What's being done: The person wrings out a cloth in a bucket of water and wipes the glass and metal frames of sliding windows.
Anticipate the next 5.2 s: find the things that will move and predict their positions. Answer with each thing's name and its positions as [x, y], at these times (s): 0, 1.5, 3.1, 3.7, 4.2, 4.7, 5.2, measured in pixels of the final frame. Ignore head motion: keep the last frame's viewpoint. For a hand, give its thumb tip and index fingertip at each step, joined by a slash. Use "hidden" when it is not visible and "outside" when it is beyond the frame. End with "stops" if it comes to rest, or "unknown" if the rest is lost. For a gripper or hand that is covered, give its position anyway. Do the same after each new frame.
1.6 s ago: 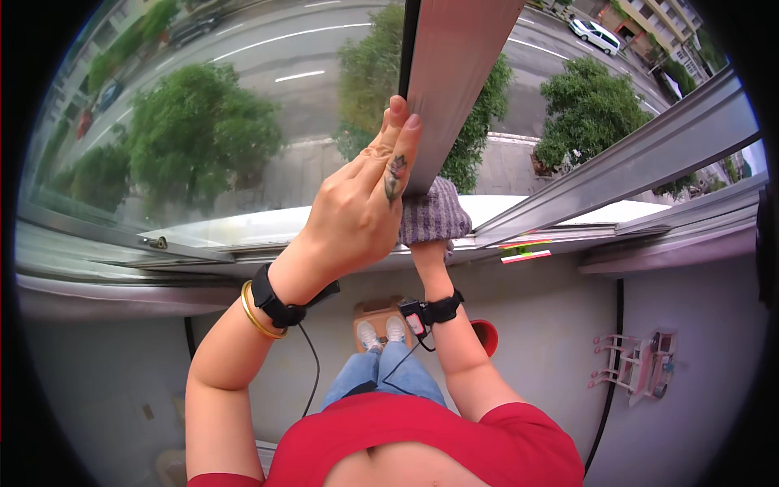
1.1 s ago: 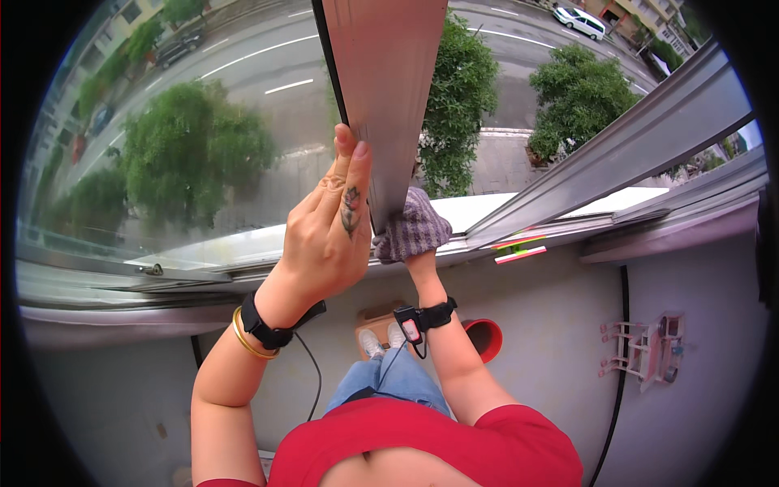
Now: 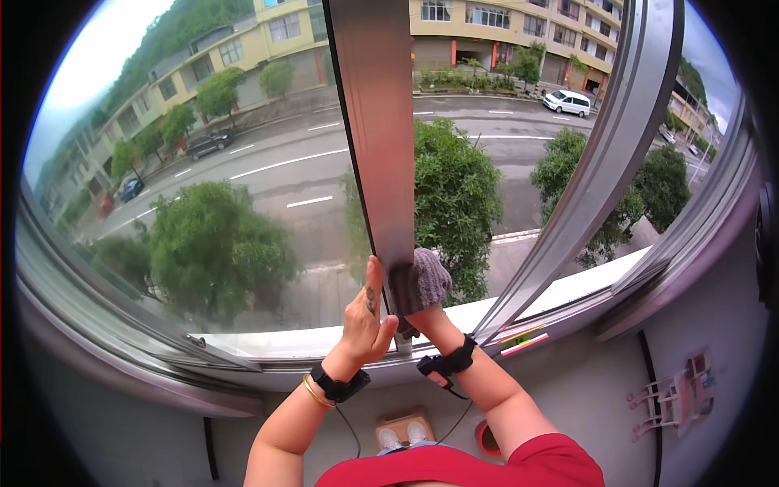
purple-grey striped cloth: [421, 282] [424, 235] outside outside [387, 1] outside outside
metal-framed sliding glass window pane: [219, 183] hidden [204, 85] [195, 93] [197, 92] [191, 96] [192, 98]
right hand: [390, 277]/[392, 263] [395, 229]/[397, 201] unknown

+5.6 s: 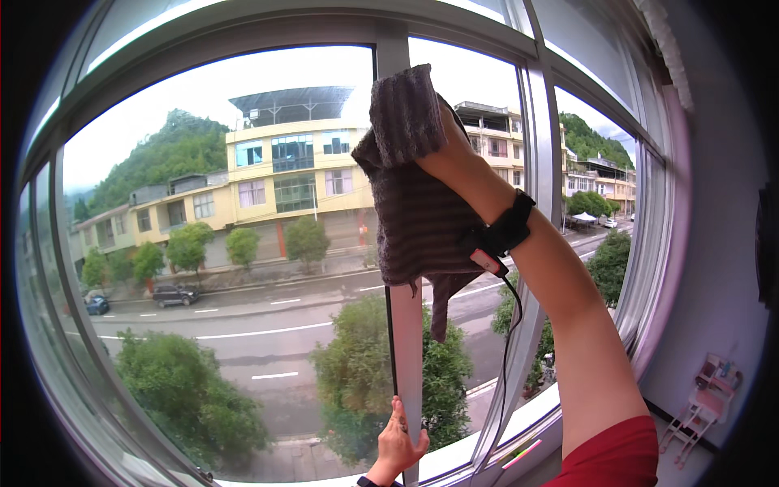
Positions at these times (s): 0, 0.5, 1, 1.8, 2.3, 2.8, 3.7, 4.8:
purple-grey striped cloth: [415, 185] [411, 224] [411, 204] [408, 208] [400, 194] [391, 133] [359, 137] [521, 121]
metal-framed sliding glass window pane: [237, 263] [237, 264] [243, 260] [242, 260] [239, 259] [240, 257] [232, 261] [240, 247]
left hand: [423, 432]/[396, 402] [424, 431]/[398, 401] [429, 432]/[401, 401] [426, 434]/[402, 405] [426, 433]/[405, 405] [425, 436]/[405, 405] [425, 433]/[405, 403] [436, 406]/[433, 384]
right hand: [391, 123]/[387, 107] [395, 191]/[387, 155] [395, 156]/[392, 123] [392, 167]/[387, 133] [379, 143]/[378, 106] [373, 67]/[377, 38] [354, 63]/[352, 54] [515, 60]/[514, 45]

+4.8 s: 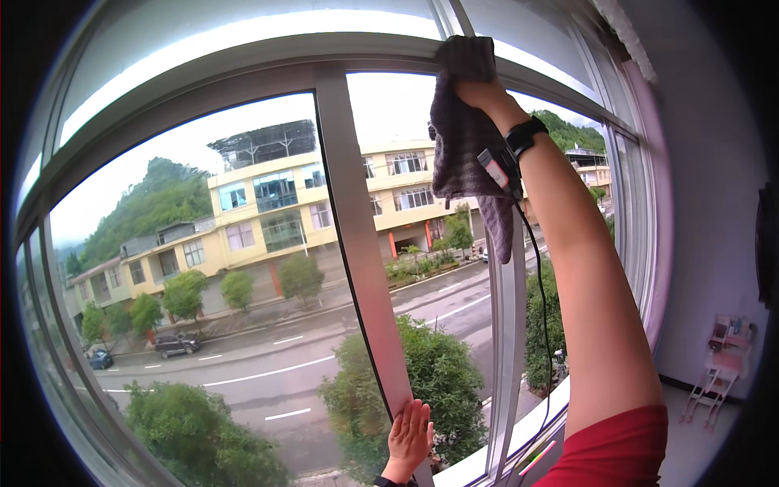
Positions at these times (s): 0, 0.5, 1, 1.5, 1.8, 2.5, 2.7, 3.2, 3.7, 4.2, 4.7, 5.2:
purple-grey striped cloth: [466, 134] [500, 208] [413, 254] [319, 250] [304, 215] [334, 308] [369, 388] [387, 388] [345, 248] [301, 171] [308, 163] [370, 147]
metal-framed sliding glass window pane: [219, 298] [218, 299] [190, 314] [178, 311] [180, 316] [176, 318] [181, 316] [181, 317] [191, 314] [196, 308] [192, 305] [181, 303]
left hand: [431, 426]/[423, 405] [408, 430]/[394, 410] [377, 446]/[345, 427] [380, 446]/[348, 428] [380, 444]/[351, 426] [381, 445]/[352, 427] [398, 451]/[384, 422] [379, 448]/[350, 428] [393, 448]/[362, 426] [394, 442]/[369, 425] [388, 442]/[366, 428] [380, 443]/[358, 428]
right hand: [451, 74]/[448, 59] [488, 138]/[490, 122] [382, 221]/[393, 189] [287, 168]/[286, 126] [297, 142]/[274, 104] [309, 275]/[307, 241] [346, 387]/[338, 356] [382, 395]/[367, 372] [333, 222]/[321, 204] [276, 117]/[282, 95] [275, 113]/[279, 89] [348, 99]/[351, 72]

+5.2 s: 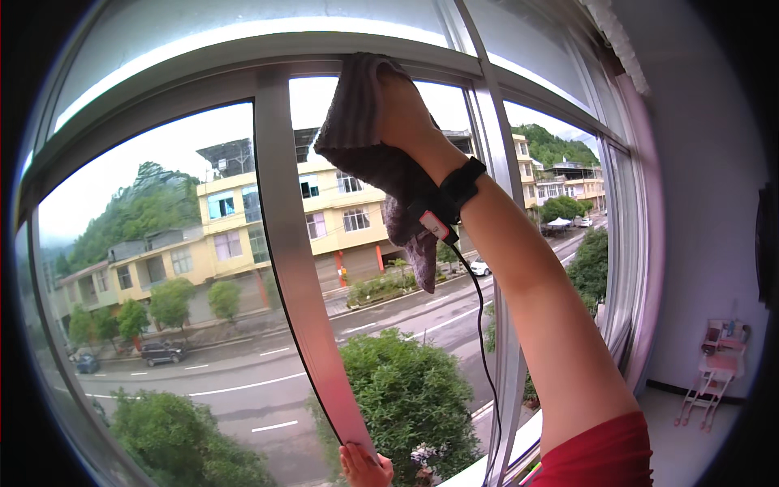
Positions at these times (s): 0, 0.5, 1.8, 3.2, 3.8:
purple-grey striped cloth: [375, 152] [458, 164] [461, 173] [488, 191] [498, 225]
metal-framed sliding glass window pane: [170, 310] [166, 312] [168, 313] [196, 309] [193, 322]
left hand: [380, 458]/[356, 443] [373, 458]/[349, 445] [371, 456]/[346, 443] [370, 463]/[343, 448] [356, 468]/[329, 455]
right hand: [355, 101]/[359, 74] [446, 113]/[462, 80] [441, 92]/[447, 75] [470, 133]/[470, 111] [479, 178]/[481, 141]

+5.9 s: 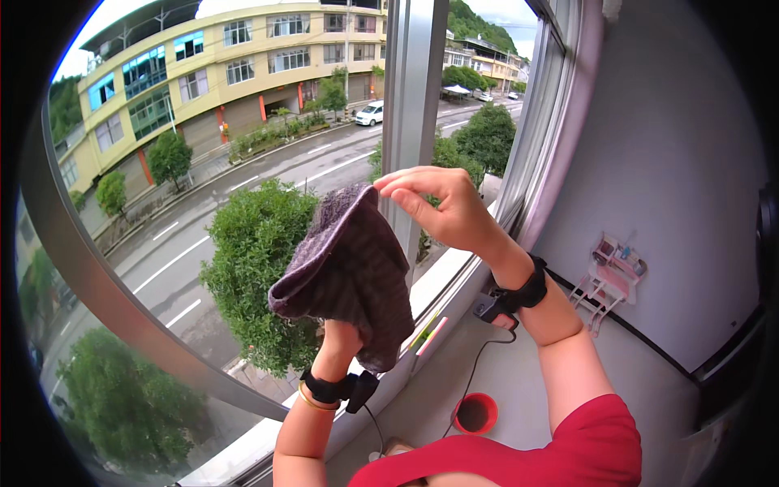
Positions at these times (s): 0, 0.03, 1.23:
purple-grey striped cloth: [347, 270] [348, 265] [389, 172]
left hand: [331, 278]/[360, 261] [330, 268]/[360, 249] [394, 142]/[391, 127]
right hand: [388, 208]/[382, 202] [403, 176]/[403, 162] [433, 94]/[438, 74]

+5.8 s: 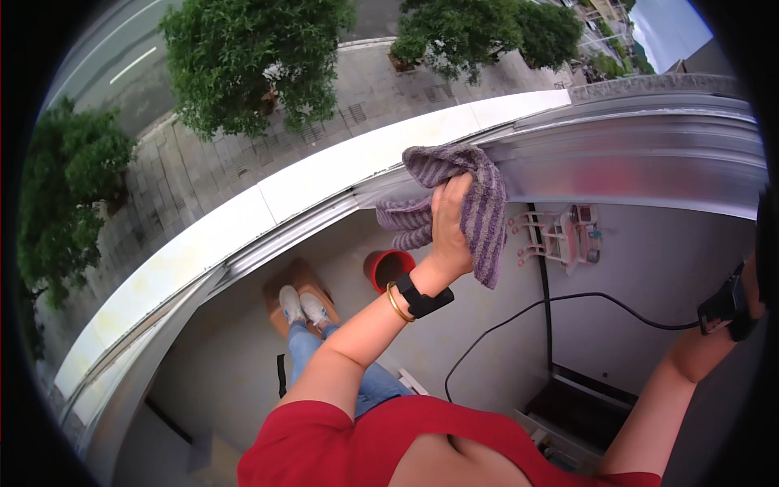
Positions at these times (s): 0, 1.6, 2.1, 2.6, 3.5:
purple-grey striped cloth: [463, 205] [381, 213] [370, 218] [349, 268] [476, 296]
left hand: [489, 215]/[479, 183] [405, 226]/[392, 212] [352, 211]/[370, 197] [281, 272]/[350, 222] [307, 286]/[302, 273]

